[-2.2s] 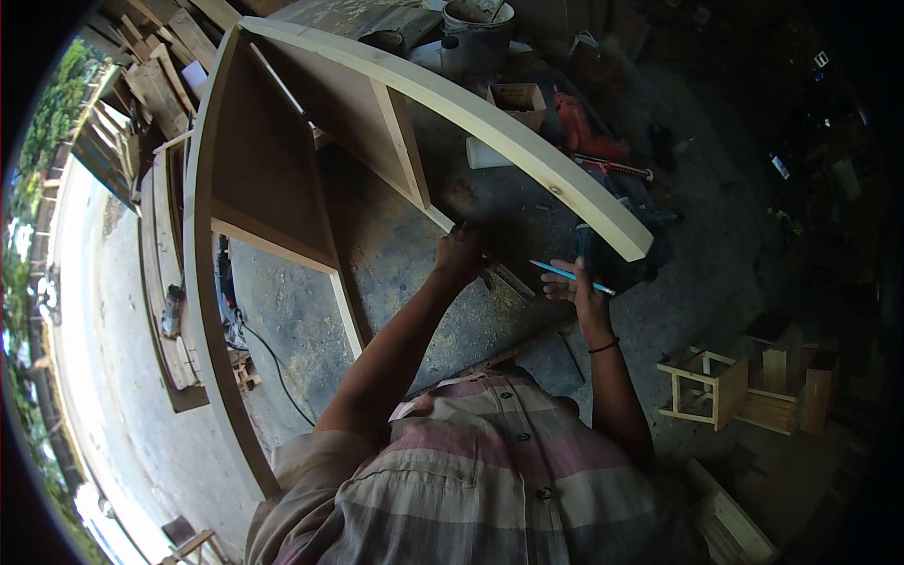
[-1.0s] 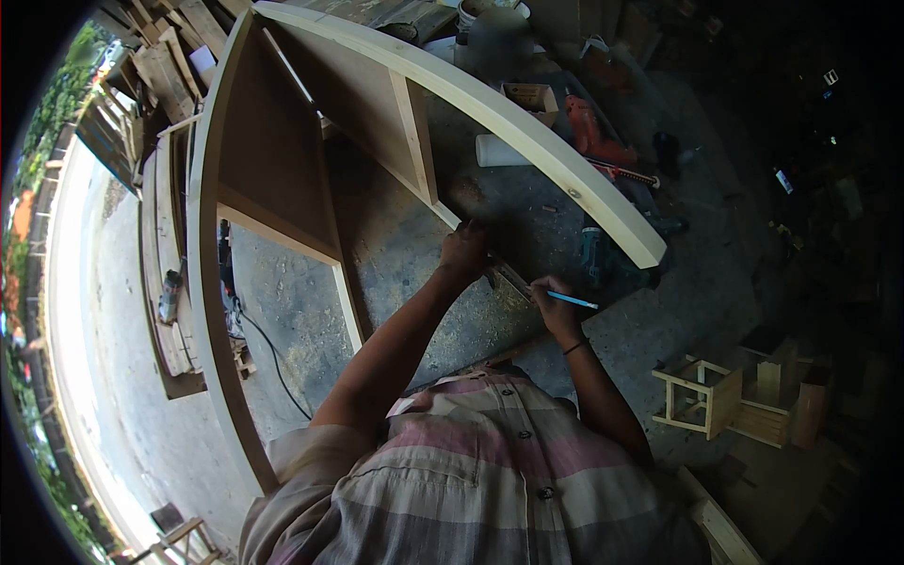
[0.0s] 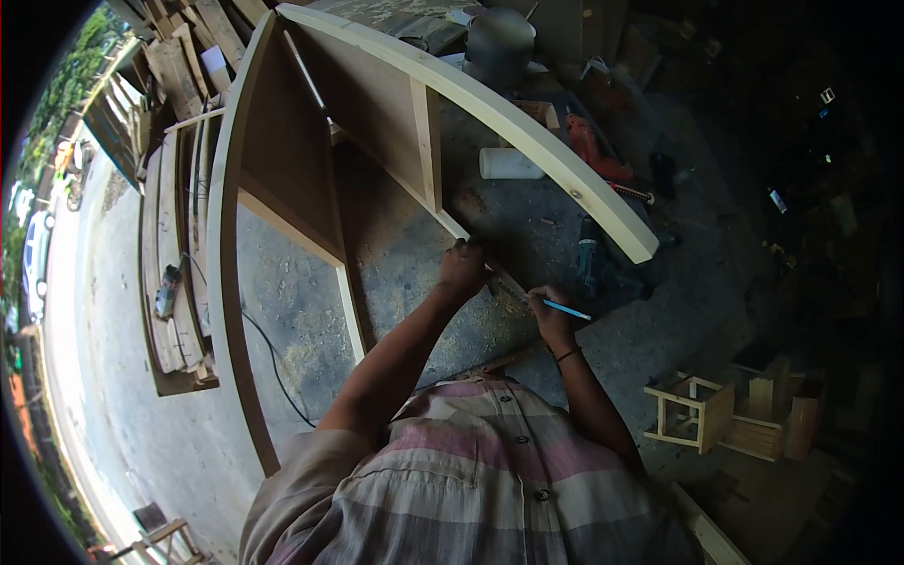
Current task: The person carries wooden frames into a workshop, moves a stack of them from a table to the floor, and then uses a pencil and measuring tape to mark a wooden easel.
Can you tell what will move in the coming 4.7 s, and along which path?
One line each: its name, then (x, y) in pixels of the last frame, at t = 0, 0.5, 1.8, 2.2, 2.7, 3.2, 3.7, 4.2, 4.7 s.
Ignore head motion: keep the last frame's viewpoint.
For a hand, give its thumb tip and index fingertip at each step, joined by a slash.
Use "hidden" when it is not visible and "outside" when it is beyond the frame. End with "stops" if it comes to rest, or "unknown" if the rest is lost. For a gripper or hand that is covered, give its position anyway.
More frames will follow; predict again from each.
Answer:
blue pencil: (565, 309) (575, 368) (408, 422) (380, 421) (376, 420) (386, 419) stops
measuring tape: (479, 263) (440, 333) (359, 331) (352, 339) stops
left hand: (491, 274)/(487, 253) (450, 338)/(437, 323) (352, 348)/(360, 325) (353, 345)/(357, 327) (342, 359)/(350, 338) (348, 349)/(356, 326) stops
right hand: (531, 294)/(531, 296) (546, 337)/(543, 334) (382, 399)/(387, 393) (363, 399)/(369, 395) (358, 401)/(367, 393) (366, 391)/(370, 381) (358, 390)/(362, 388) stops

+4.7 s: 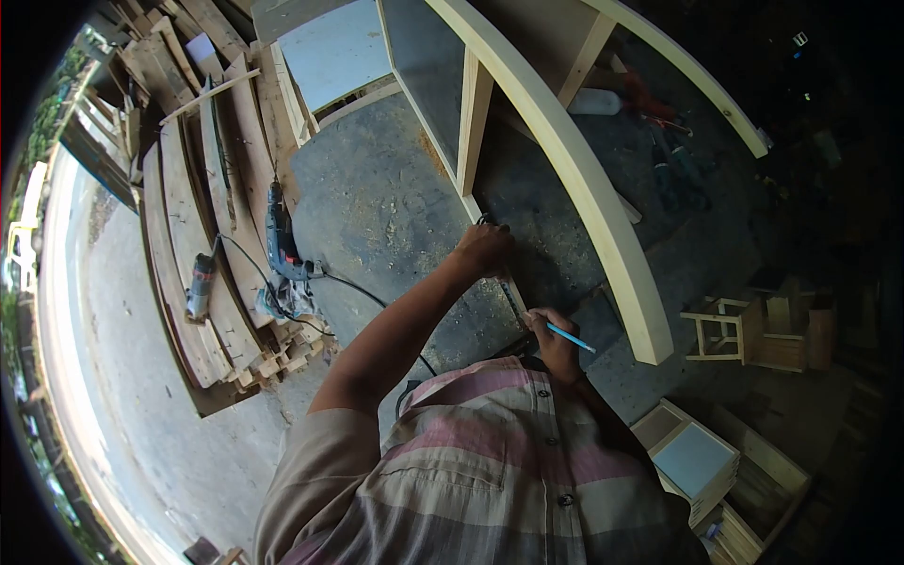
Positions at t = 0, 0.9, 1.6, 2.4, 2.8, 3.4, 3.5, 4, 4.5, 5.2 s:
blue pencil: (568, 336) (583, 285) (499, 234) (486, 219) (484, 219) (476, 228) stops
measuring tape: (497, 266) (432, 200) (442, 84) (474, 119) (476, 146) (387, 59) (386, 66) (399, 133) (449, 153) (470, 149)
left hand: (496, 278)/(498, 254) (437, 207)/(432, 188) (420, 38)/(436, 25) (493, 18)/(485, 10) (512, 37)/(505, 21) (499, 36)/(489, 7) (509, 49)/(495, 15) (486, 125)/(483, 97) (503, 150)/(499, 144) (516, 147)/(518, 143)
right hand: (533, 315)/(532, 313) (548, 286)/(545, 285) (483, 207)/(486, 205) (467, 194)/(473, 195) (468, 195)/(472, 197) (472, 201)/(471, 196) (474, 200)/(471, 196) (474, 198)/(471, 195) (476, 199)/(471, 197) (479, 196)/(479, 197)

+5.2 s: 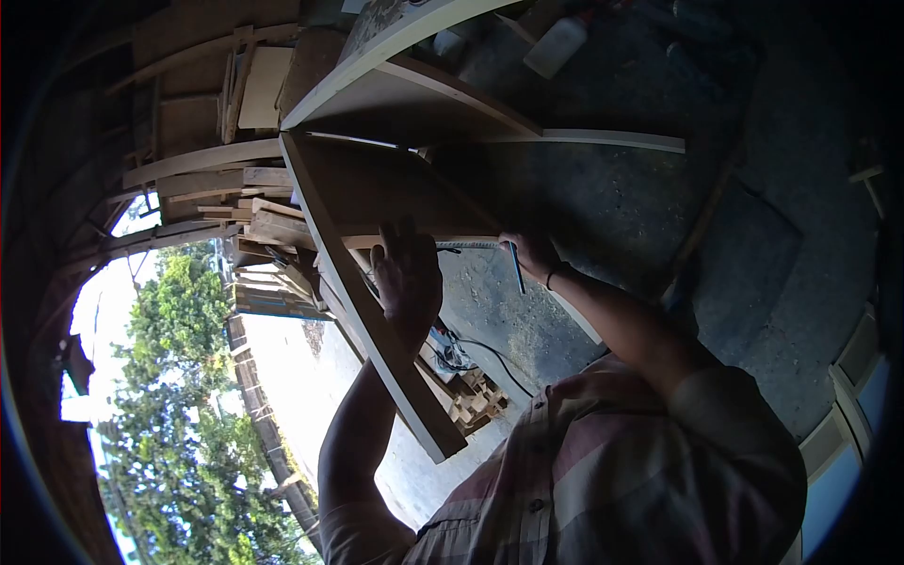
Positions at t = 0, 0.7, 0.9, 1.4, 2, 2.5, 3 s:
blue pencil: (517, 268) (517, 261) (505, 257) (500, 256) (499, 259) (498, 261) (580, 302)
measuring tape: (432, 247) (436, 248) (437, 246) (436, 246) (436, 249) (435, 249) (427, 316)
left hand: (425, 253)/(422, 250) (426, 248)/(421, 245) (428, 247)/(423, 244) (426, 245)/(421, 244) (428, 247)/(420, 246) (425, 247)/(419, 245) (413, 320)/(404, 318)
right hand: (500, 246)/(503, 244) (466, 251)/(459, 239) (458, 250)/(456, 243) (455, 249)/(452, 242) (454, 251)/(450, 243) (453, 251)/(450, 243) (552, 263)/(548, 249)

